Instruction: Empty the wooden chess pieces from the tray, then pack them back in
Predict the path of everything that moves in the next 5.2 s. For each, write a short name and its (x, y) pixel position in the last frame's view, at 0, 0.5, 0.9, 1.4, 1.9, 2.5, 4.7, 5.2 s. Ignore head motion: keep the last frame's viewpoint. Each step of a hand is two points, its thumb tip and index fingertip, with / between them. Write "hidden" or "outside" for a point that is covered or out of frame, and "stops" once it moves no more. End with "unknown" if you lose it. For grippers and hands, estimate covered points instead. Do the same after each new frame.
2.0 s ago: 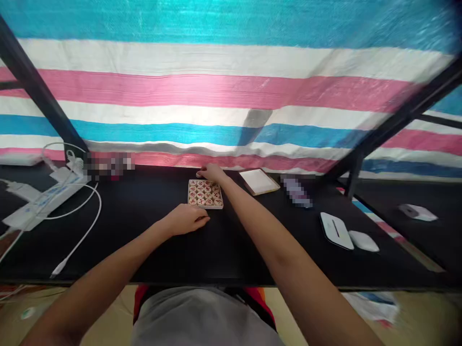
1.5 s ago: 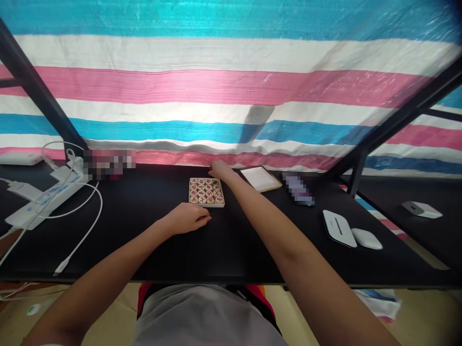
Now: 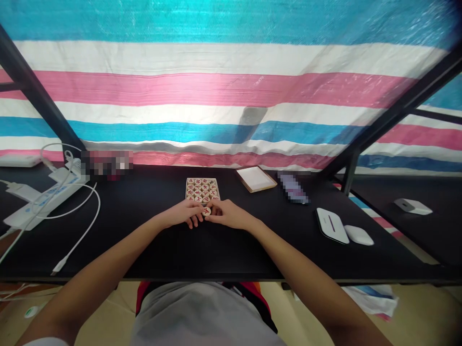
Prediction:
round wooden chess piece: (206, 210) (207, 211) (207, 211) (204, 206) (207, 207) (208, 205) (215, 181) hidden
right hand: (207, 219)/(207, 214) (206, 220)/(209, 216) (209, 214)/(210, 215) (208, 216)/(205, 205) (209, 209)/(208, 215) (210, 208)/(208, 210) (215, 181)/(214, 181) (236, 176)/(237, 171)

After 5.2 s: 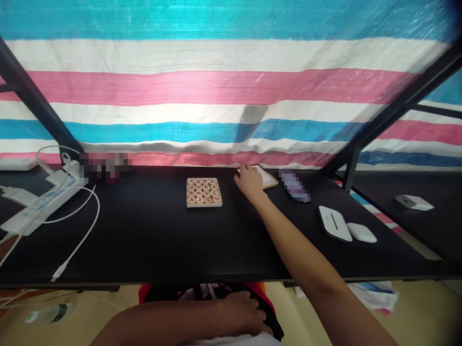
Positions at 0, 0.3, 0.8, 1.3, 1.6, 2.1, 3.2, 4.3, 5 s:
yellow printed box lid: (262, 177) (261, 176) (225, 171) (207, 186) (207, 190) (205, 191) (205, 187) (207, 185) (212, 217)
right hand: (238, 175)/(239, 170) (247, 180)/(248, 177) (242, 162)/(240, 155) (221, 178)/(218, 180) (215, 184)/(219, 188) (214, 188)/(221, 193) (214, 186)/(213, 185) (217, 192)/(212, 187) (223, 191)/(218, 187)

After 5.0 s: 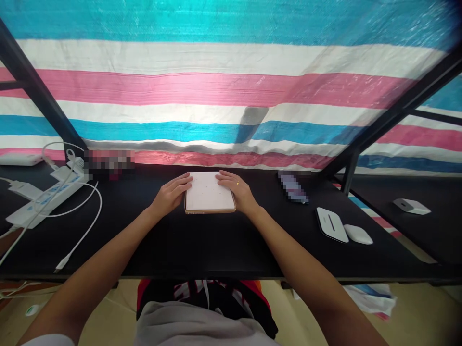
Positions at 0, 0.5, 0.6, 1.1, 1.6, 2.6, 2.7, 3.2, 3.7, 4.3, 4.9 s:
tray of wooden chess pieces: (209, 192) (211, 193) (214, 190) (207, 162) (207, 167) (208, 176) (208, 176) (205, 179) hidden hidden (209, 196)
yellow printed box lid: (210, 211) (212, 215) (215, 206) (207, 182) (205, 181) (208, 156) (208, 155) (200, 179) (207, 185) (210, 190) (210, 189)
left hand: (186, 192)/(193, 188) (188, 193)/(194, 192) (188, 192)/(195, 187) (193, 189)/(192, 181) (196, 191)/(191, 181) (193, 184)/(196, 185) (193, 184)/(195, 185) (199, 194)/(194, 180) (208, 202)/(210, 188) (197, 193)/(196, 185) (195, 186)/(194, 181)
right hand: (221, 190)/(216, 186) (224, 189)/(219, 186) (221, 192)/(218, 182) (216, 189)/(217, 176) (207, 192)/(208, 187) (222, 180)/(216, 180) (221, 180)/(216, 181) (205, 192)/(206, 177) (212, 184)/(207, 182) (218, 185)/(218, 191) (218, 186)/(228, 200)

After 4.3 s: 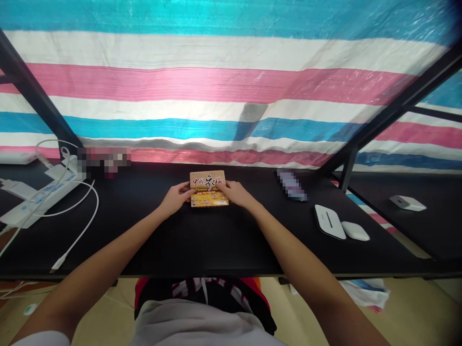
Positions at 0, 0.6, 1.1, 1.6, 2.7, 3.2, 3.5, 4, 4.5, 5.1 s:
yellow printed box lid: (209, 188) (208, 187) (217, 167) hidden (238, 177) (238, 178) (241, 175) stops
left hand: (195, 191)/(194, 183) (193, 184)/(192, 180) (184, 177)/(187, 171) (192, 191)/(193, 185) (199, 209)/(199, 184) (200, 207)/(198, 184) (199, 207)/(197, 184) (194, 194)/(196, 189) (193, 194)/(196, 192) (189, 192)/(196, 191)
right hand: (216, 184)/(216, 189) (216, 184)/(226, 198) (233, 165)/(227, 171) unknown

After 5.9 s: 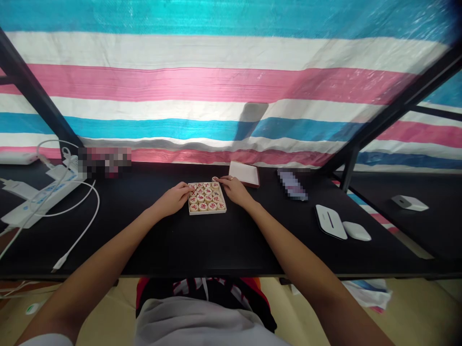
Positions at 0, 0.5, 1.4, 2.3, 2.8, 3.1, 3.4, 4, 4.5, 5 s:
round wooden chess piece: (215, 179) (206, 178) stops
right hand: (225, 184)/(215, 180) (226, 185)/(218, 181) (217, 186)/(217, 185) (229, 184)/(218, 180) (230, 190)/(214, 177) (228, 191)/(213, 178) (226, 185)/(215, 179) (217, 187)/(209, 184) stops

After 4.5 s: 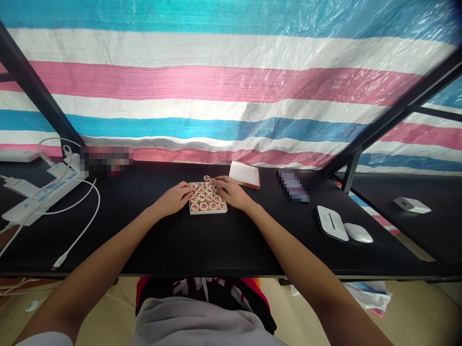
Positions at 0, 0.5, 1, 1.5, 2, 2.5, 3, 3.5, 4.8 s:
round wooden chess piece: hidden hidden hidden hidden (213, 182) (223, 174) (223, 180) (220, 180) (218, 181)
right hand: (218, 188)/(210, 184) (219, 189)/(208, 186) (222, 191)/(205, 186) (218, 192)/(204, 187) (222, 191)/(207, 182) (234, 185)/(222, 173) (233, 187)/(222, 179) (230, 188)/(221, 178) (223, 186)/(216, 179)

